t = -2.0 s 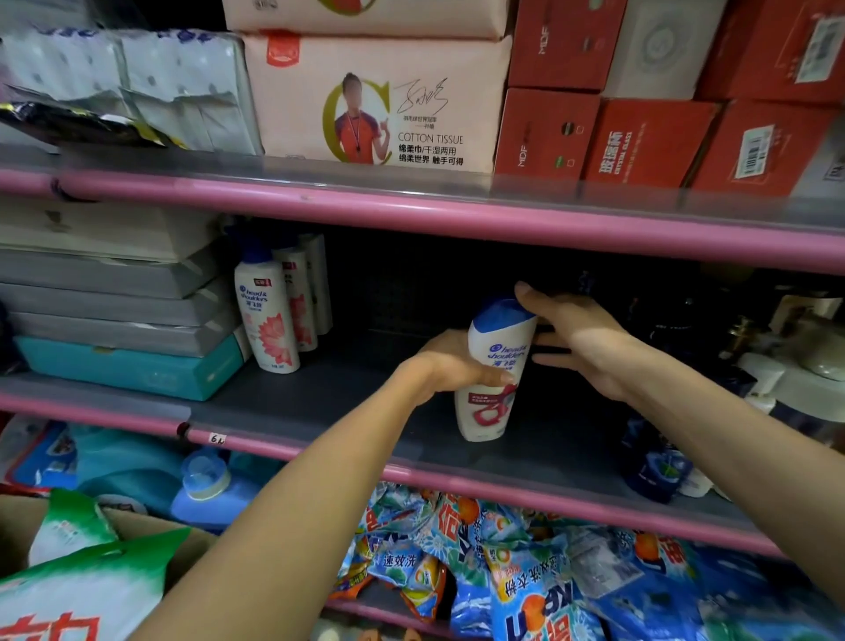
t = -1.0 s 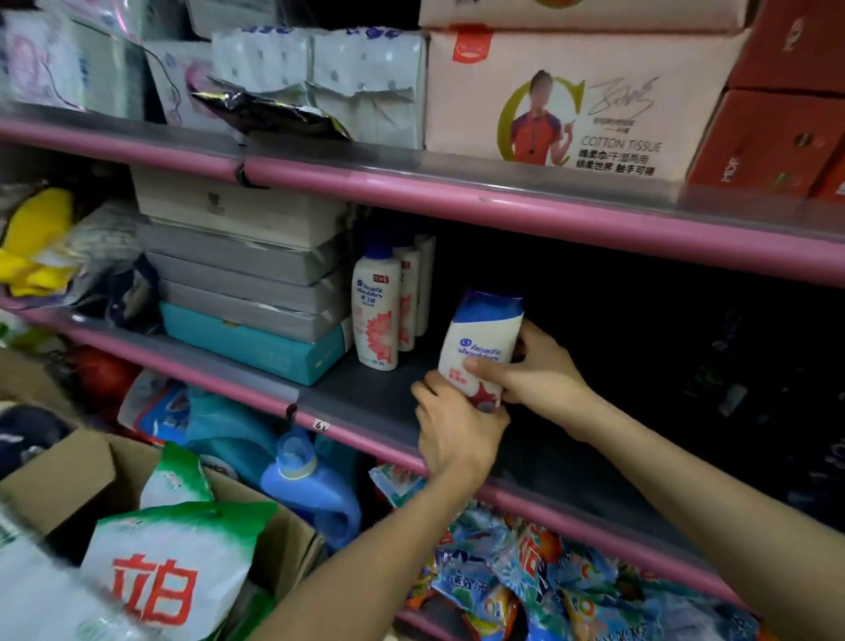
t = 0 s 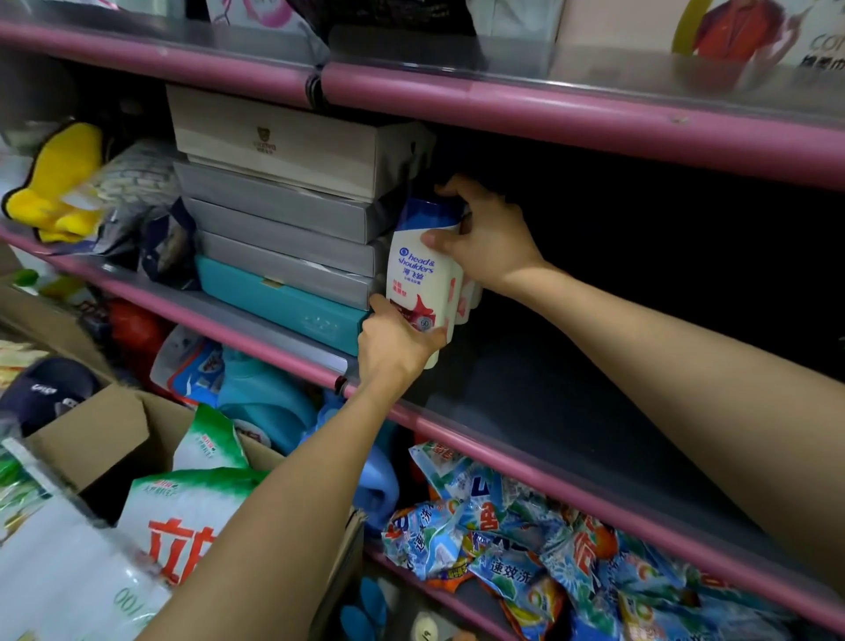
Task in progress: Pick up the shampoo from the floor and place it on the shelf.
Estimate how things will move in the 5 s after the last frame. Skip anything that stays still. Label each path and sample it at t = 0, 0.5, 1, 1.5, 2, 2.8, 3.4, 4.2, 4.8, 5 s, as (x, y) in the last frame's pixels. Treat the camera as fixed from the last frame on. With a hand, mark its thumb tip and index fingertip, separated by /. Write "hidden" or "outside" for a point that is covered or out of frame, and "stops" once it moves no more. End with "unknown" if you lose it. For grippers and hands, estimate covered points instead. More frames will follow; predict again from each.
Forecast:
white Head & Shoulders bottle with red design: (424, 278) (421, 300) (424, 333) stops
white Head & Shoulders bottle with red design: hidden hidden outside outside outside outside outside outside outside (535, 474)
white Head & Shoulders bottle with black design: hidden outside outside outside outside outside outside (773, 500) (764, 501) (764, 501)
left hand: (443, 330)/(394, 312) (426, 370)/(406, 357) outside outside outside outside outside outside (764, 627)/(744, 587) (485, 539)/(468, 417)
right hand: (424, 234)/(436, 187) (449, 293)/(458, 244) outside outside outside outside outside outside outside/(582, 621) (480, 564)/(530, 449)

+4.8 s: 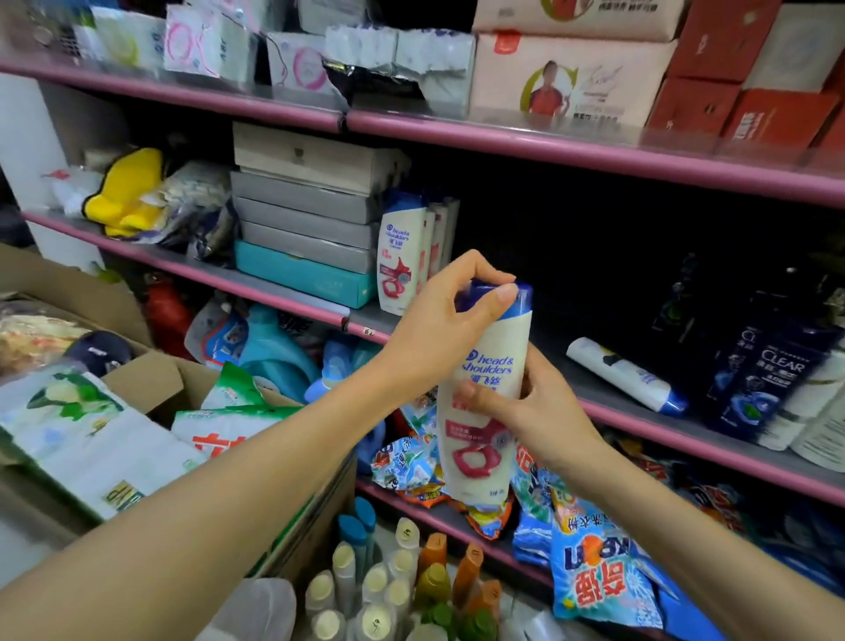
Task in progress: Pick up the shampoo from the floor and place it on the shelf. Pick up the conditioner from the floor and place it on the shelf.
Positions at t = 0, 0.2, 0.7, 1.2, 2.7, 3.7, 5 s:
white Head & Shoulders bottle with red design: (485, 394) (458, 324) (398, 232) (387, 257) (382, 262) (384, 252) (384, 252)
large white Pantene bottle with gold cap: (428, 634) hidden hidden hidden hidden outside (497, 383)
white Pantene conditioner tube: hidden hidden hidden hidden hidden outside (589, 372)
left hand: (511, 282)/(514, 285) (431, 309)/(427, 286) (416, 261)/(380, 236) (409, 281)/(372, 259) (386, 320)/(368, 311) outside/(433, 618) (519, 331)/(497, 299)
right hand: (455, 388)/(475, 348) (430, 327)/(455, 288) (376, 230)/(404, 202) (381, 220)/(387, 190) (416, 306)/(419, 300) outside (651, 410)/(636, 404)

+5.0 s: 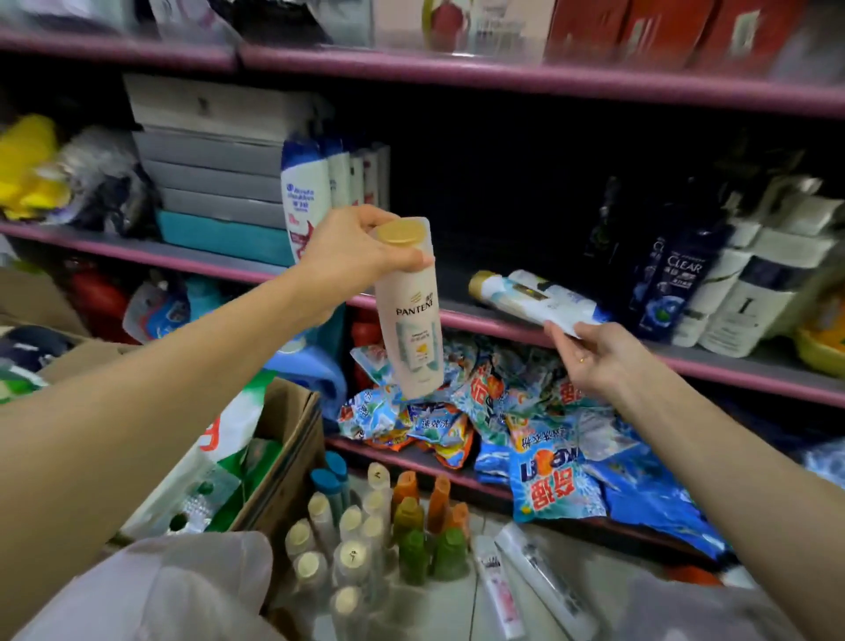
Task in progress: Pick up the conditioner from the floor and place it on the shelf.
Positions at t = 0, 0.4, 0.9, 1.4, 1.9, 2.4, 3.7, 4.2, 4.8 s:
large white Pantene bottle with gold cap: (409, 308) (394, 285) (438, 253) (422, 204) (415, 190) stops
white Pantene conditioner tube: (528, 304) (560, 295) stops
left hand: (433, 259)/(411, 232) (417, 229)/(398, 202) (463, 200)/(463, 161) (444, 264)/(402, 238) (431, 243)/(406, 227) (429, 233)/(405, 222) (372, 391)/(374, 393) (344, 601)/(327, 587) (341, 609)/(343, 589)
right hand: (570, 323)/(559, 321) (593, 311)/(588, 316) (409, 250)/(435, 223) (401, 198)/(426, 186) (412, 143)/(423, 147) (410, 134)/(421, 139) (382, 352)/(379, 341) (372, 546)/(363, 517) (352, 574)/(340, 542)

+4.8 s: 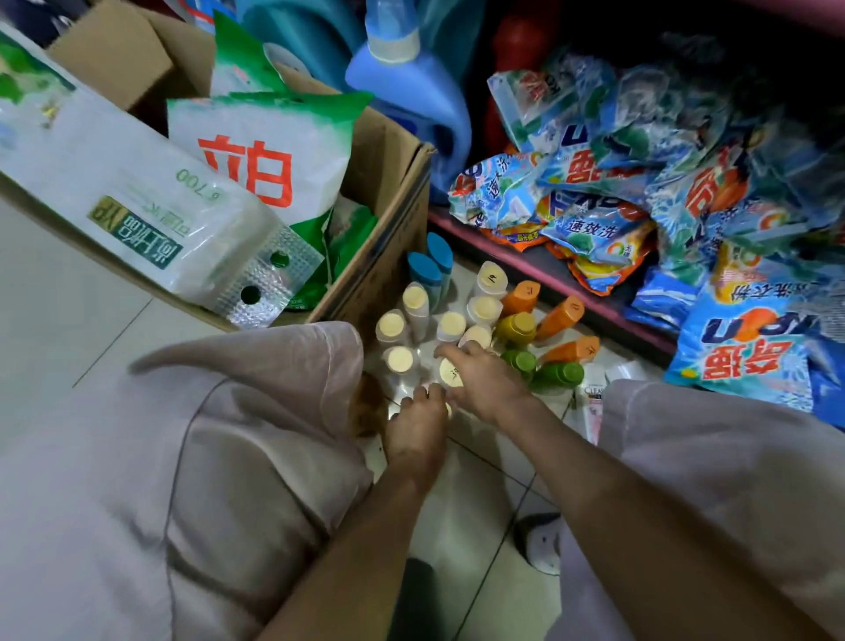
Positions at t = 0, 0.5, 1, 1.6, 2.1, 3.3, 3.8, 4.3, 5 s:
large white Pantene bottle with gold cap: (453, 377) (526, 447) outside hidden hidden hidden hidden hidden hidden
small white Pantene bottle with gold cap: (438, 414) (442, 445) (535, 408) hidden outside outside stops
left hand: (432, 409)/(435, 389) (454, 439)/(437, 409) (545, 317)/(513, 275) unknown
right hand: (448, 384)/(437, 346) (531, 428)/(533, 379) outside unknown

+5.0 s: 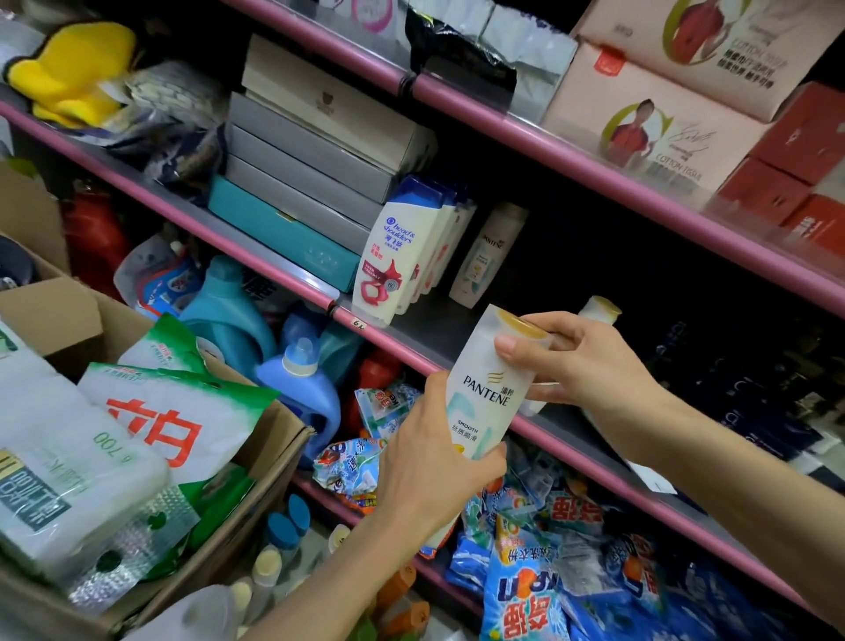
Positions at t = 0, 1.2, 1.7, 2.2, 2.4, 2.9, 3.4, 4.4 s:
large white Pantene bottle with gold cap: (481, 410) (498, 277) (499, 261) (494, 253) (493, 252) (489, 251) (491, 250) (529, 250)
left hand: (509, 449)/(469, 387) (497, 344)/(455, 305) (493, 322)/(458, 287) (486, 302)/(460, 274) (484, 299)/(460, 271) (482, 299)/(457, 271) (481, 308)/(451, 280) (573, 393)/(549, 360)
right hand: (498, 342)/(503, 328) (492, 243)/(504, 222) (510, 237)/(507, 208) (503, 217)/(504, 208) (500, 223)/(503, 215) (498, 224)/(504, 217) (513, 228)/(516, 232) (580, 316)/(601, 313)

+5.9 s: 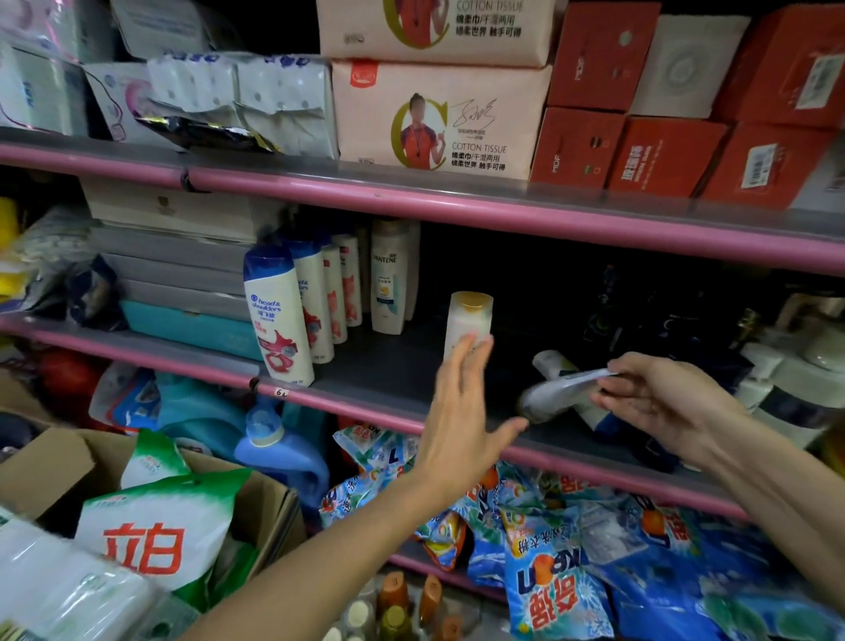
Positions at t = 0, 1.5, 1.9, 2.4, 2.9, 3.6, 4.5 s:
white Pantene conditioner tube: (565, 391) (385, 298) (384, 288) (381, 288) (378, 290) (377, 286) (370, 282)
small white Pantene bottle with gold cap: (466, 341) (466, 341) (466, 341) (466, 341) (466, 341) (462, 351) (389, 328)
left hand: (526, 415)/(487, 332) (394, 338)/(365, 326) (391, 325)/(367, 313) (391, 328)/(364, 316) (386, 343)/(369, 330) (384, 330)/(362, 322) (384, 368)/(371, 363)
right hand: (604, 366)/(598, 375) (388, 266)/(394, 271) (390, 255)/(389, 241) (382, 259)/(381, 239) (424, 290)/(441, 276) (440, 349)/(463, 314) (373, 358)/(397, 338)

